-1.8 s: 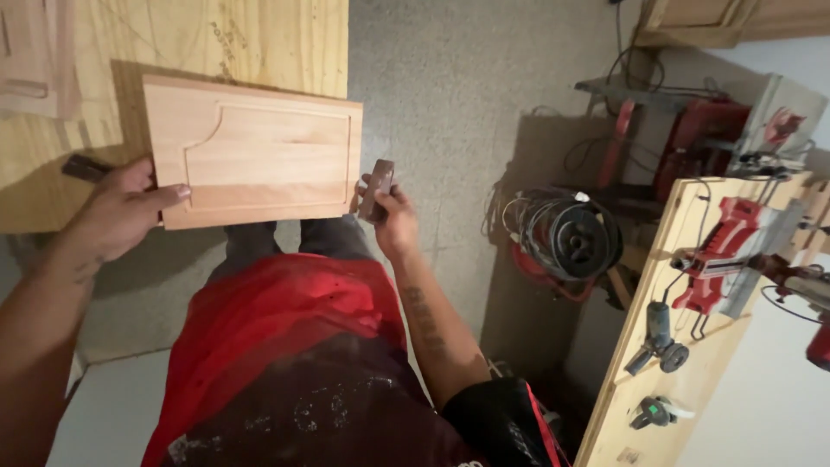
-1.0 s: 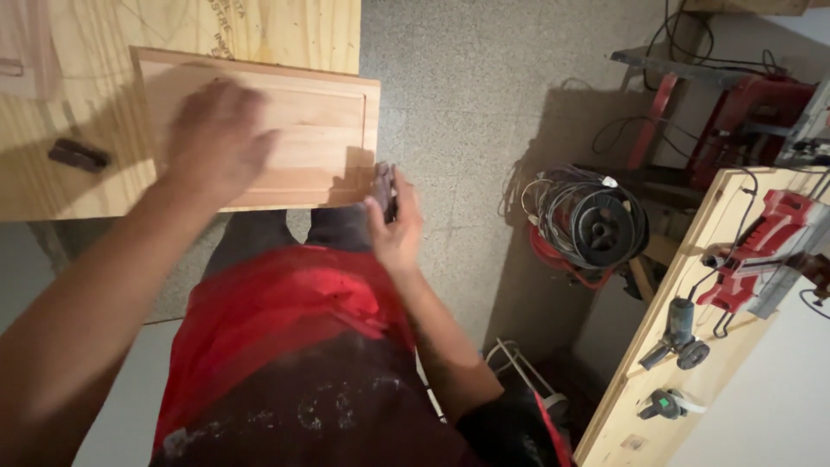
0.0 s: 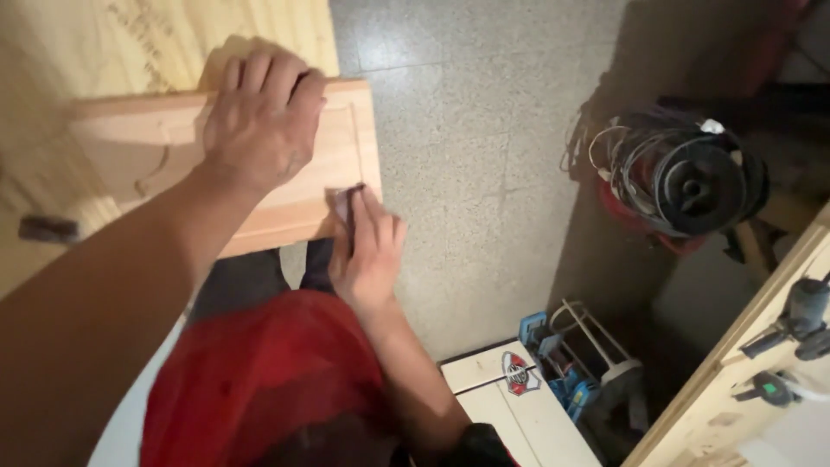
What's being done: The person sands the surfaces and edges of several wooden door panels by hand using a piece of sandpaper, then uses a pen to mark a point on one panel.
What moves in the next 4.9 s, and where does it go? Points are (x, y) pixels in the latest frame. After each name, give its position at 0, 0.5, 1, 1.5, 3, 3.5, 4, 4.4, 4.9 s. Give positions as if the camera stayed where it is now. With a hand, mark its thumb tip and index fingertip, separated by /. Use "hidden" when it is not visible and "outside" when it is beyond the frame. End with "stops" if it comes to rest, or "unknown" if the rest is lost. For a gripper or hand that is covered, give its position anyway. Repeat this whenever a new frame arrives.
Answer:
folded purple-brown sandpaper: (348, 208) (342, 165) (343, 209) (339, 129) (340, 159) (344, 202) (330, 138) (333, 131) (299, 225)
left hand: (313, 88)/(314, 82) (317, 93)/(308, 95) (306, 87)/(301, 97) (292, 98)/(296, 94) (300, 96)/(299, 92) (288, 101)/(298, 97) (279, 99)/(291, 103) (298, 104)/(300, 96) (267, 142)/(270, 119)
right hand: (342, 224)/(358, 193) (337, 198)/(348, 158) (330, 223)/(343, 197) (319, 143)/(336, 127) (345, 195)/(346, 157) (336, 228)/(344, 200) (341, 173)/(333, 131) (339, 167)/(338, 129) (279, 268)/(272, 236)

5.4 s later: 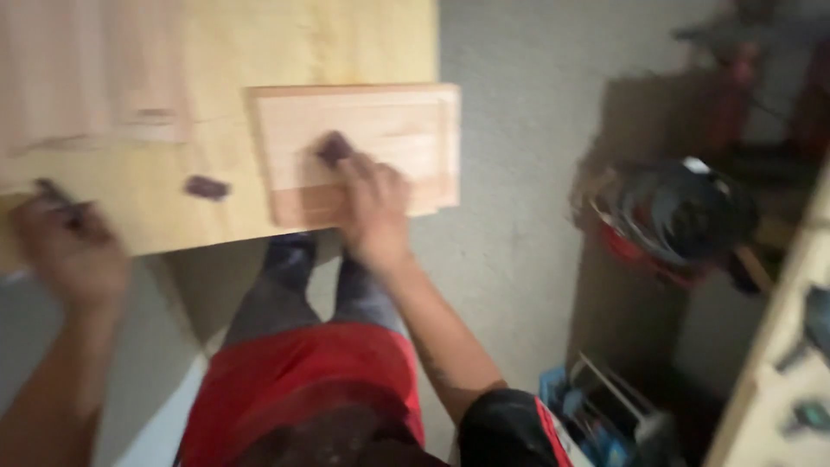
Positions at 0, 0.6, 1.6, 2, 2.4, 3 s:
folded purple-brown sandpaper: (338, 153) (371, 176) stops
dark pen-like pointed tool: (60, 204) (521, 180) (518, 149) (493, 96) (470, 80) (456, 82)
left hand: (81, 205)/(75, 214) (389, 165)/(373, 165) (314, 202)/(331, 142) (346, 170)/(352, 125) (354, 154)/(354, 122) (356, 140)/(352, 115)
right hand: (345, 203)/(346, 164) (488, 194)/(486, 193) (502, 184)/(511, 178) (478, 129)/(492, 128) (461, 111)/(475, 117) (456, 113)/(470, 114)

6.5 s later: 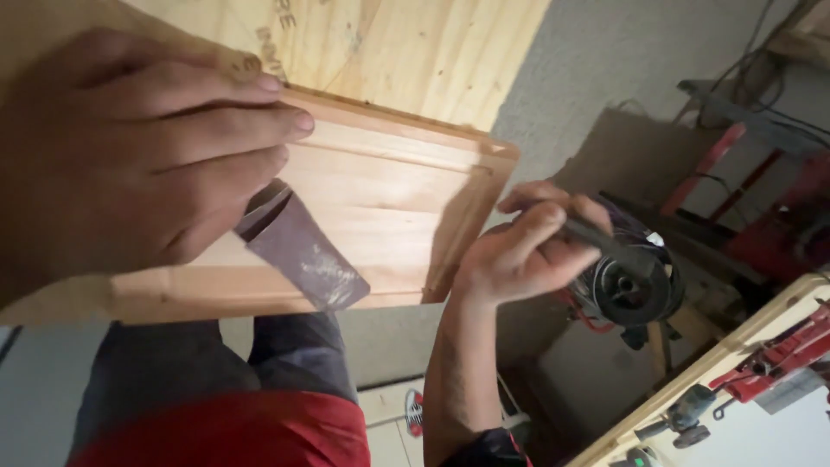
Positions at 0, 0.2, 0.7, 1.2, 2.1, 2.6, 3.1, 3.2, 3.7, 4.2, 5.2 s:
light wooden door panel with routed groove: (288, 208) (288, 208) (288, 208) (288, 208) (369, 264) (392, 291) stops
folded purple-brown sandpaper: (301, 248) (301, 248) (251, 355) (145, 379) (468, 333) (487, 172) (450, 277) (429, 309) (482, 183) (506, 141) (442, 330)
dark pen-like pointed tool: (587, 235) (476, 115) hidden hidden hidden hidden hidden hidden hidden hidden hidden
left hand: (281, 148)/(300, 142) (273, 159)/(293, 152) (175, 408)/(211, 376) (108, 420)/(121, 378) (499, 240)/(492, 233) (478, 169)/(458, 150) (488, 168)/(461, 158) (485, 165)/(456, 154) (471, 162)/(446, 151) (457, 157)/(430, 134) (475, 165)/(451, 146)
right hand: (558, 214)/(563, 205) (458, 139)/(463, 101) outside outside (478, 378)/(506, 313) (502, 222)/(544, 176) (461, 297)/(490, 258) (447, 298)/(471, 261) (498, 222)/(522, 162) (510, 181)/(542, 119) (457, 352)/(486, 314)

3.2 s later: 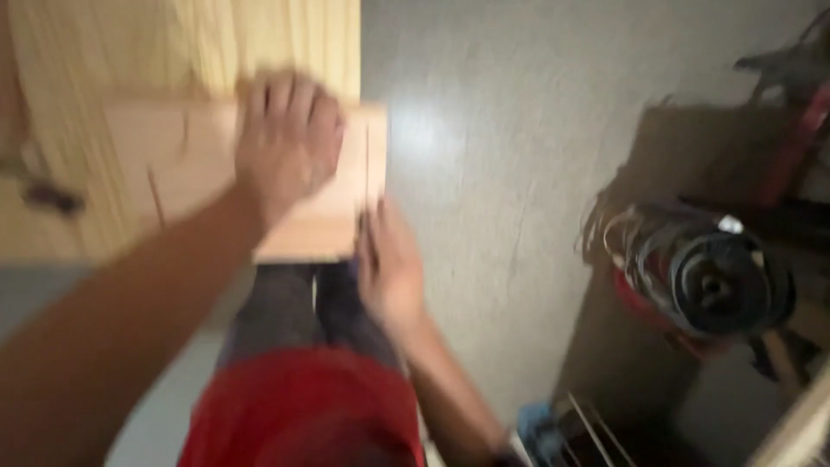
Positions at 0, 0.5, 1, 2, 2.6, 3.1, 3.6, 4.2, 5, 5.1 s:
folded purple-brown sandpaper: (366, 240) (380, 130) (396, 98) (370, 251) (398, 127) (384, 129) (380, 218) (396, 123) (374, 285) (361, 326)
left hand: (341, 100)/(320, 95) (337, 102)/(320, 98) (340, 106)/(316, 93) (343, 105)/(323, 95) (346, 106)/(326, 101) (274, 82)/(283, 98) (315, 90)/(306, 96) (344, 101)/(326, 89) stops
right hand: (364, 220)/(371, 184) (367, 142)/(386, 101) (376, 114)/(397, 69) (368, 256)/(384, 222) (393, 120)/(405, 69) (395, 139)/(374, 120) (389, 199)/(371, 166) (406, 117)/(380, 100) (368, 282)/(374, 242) (357, 324)/(360, 293)

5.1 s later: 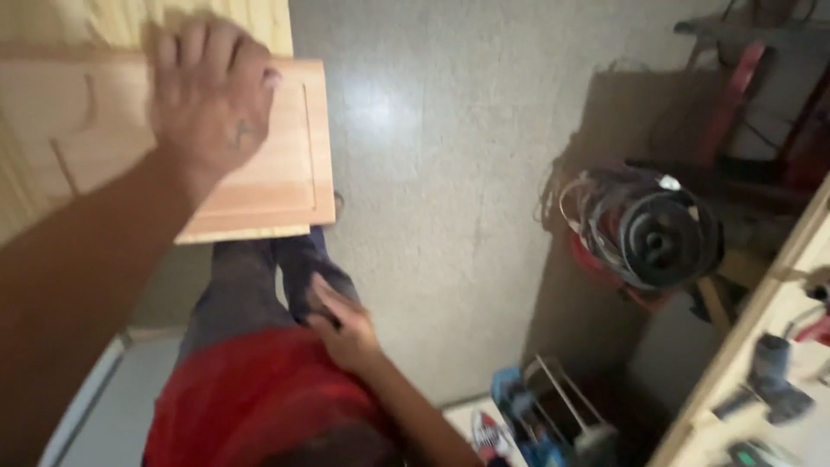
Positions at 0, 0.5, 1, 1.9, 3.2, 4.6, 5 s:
light wooden door panel with routed groove: (175, 145) (210, 172) (210, 178) (210, 178) (214, 115) (213, 118) (210, 126)
folded purple-brown sandpaper: (322, 305) (349, 208) (361, 184) (361, 174) (370, 97) (377, 120) (367, 109)
left hand: (270, 64)/(254, 56) (209, 82)/(203, 86) (213, 80)/(201, 80) (207, 87)/(186, 78) (328, 105)/(313, 110) (302, 108)/(300, 106) (298, 106)/(302, 102)
right hand: (315, 303)/(316, 271) (357, 212)/(374, 184) (376, 178)/(391, 153) (365, 178)/(365, 150) (363, 127)/(363, 95) (386, 133)/(375, 113) (367, 108)/(371, 118)

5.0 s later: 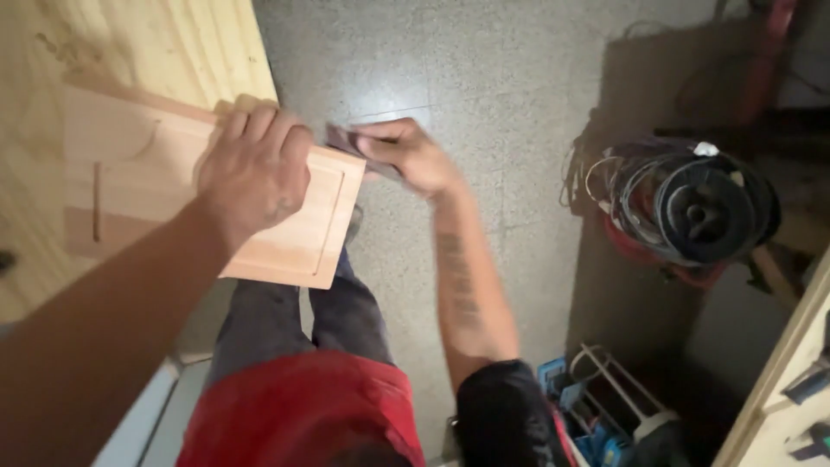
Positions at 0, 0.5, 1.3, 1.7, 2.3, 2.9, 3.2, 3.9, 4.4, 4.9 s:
light wooden door panel with routed groove: (214, 185) (239, 161) (255, 137) (258, 147) (258, 147) (258, 147) (258, 147) (258, 147) (258, 147) (241, 213)
folded purple-brown sandpaper: (359, 148) (387, 204) (359, 180) (336, 240) (348, 211) (358, 116) (342, 242) (355, 192) (342, 282) (354, 229)
left hand: (293, 155)/(298, 150) (352, 188)/(348, 181) (292, 132)/(260, 69) (280, 124)/(247, 56) (284, 123)/(258, 72) (280, 134)/(253, 68) (293, 121)/(258, 71) (285, 134)/(254, 71) (282, 134)/(259, 77) (277, 209)/(272, 149)
right hand: (359, 147)/(365, 156) (372, 205)/(364, 194) (338, 200)/(368, 160) (330, 238)/(346, 202) (336, 227)/(358, 192) (341, 132)/(360, 108) (332, 237)/(351, 204) (336, 196)/(360, 157) (344, 277)/(346, 241) (344, 222)/(368, 181)

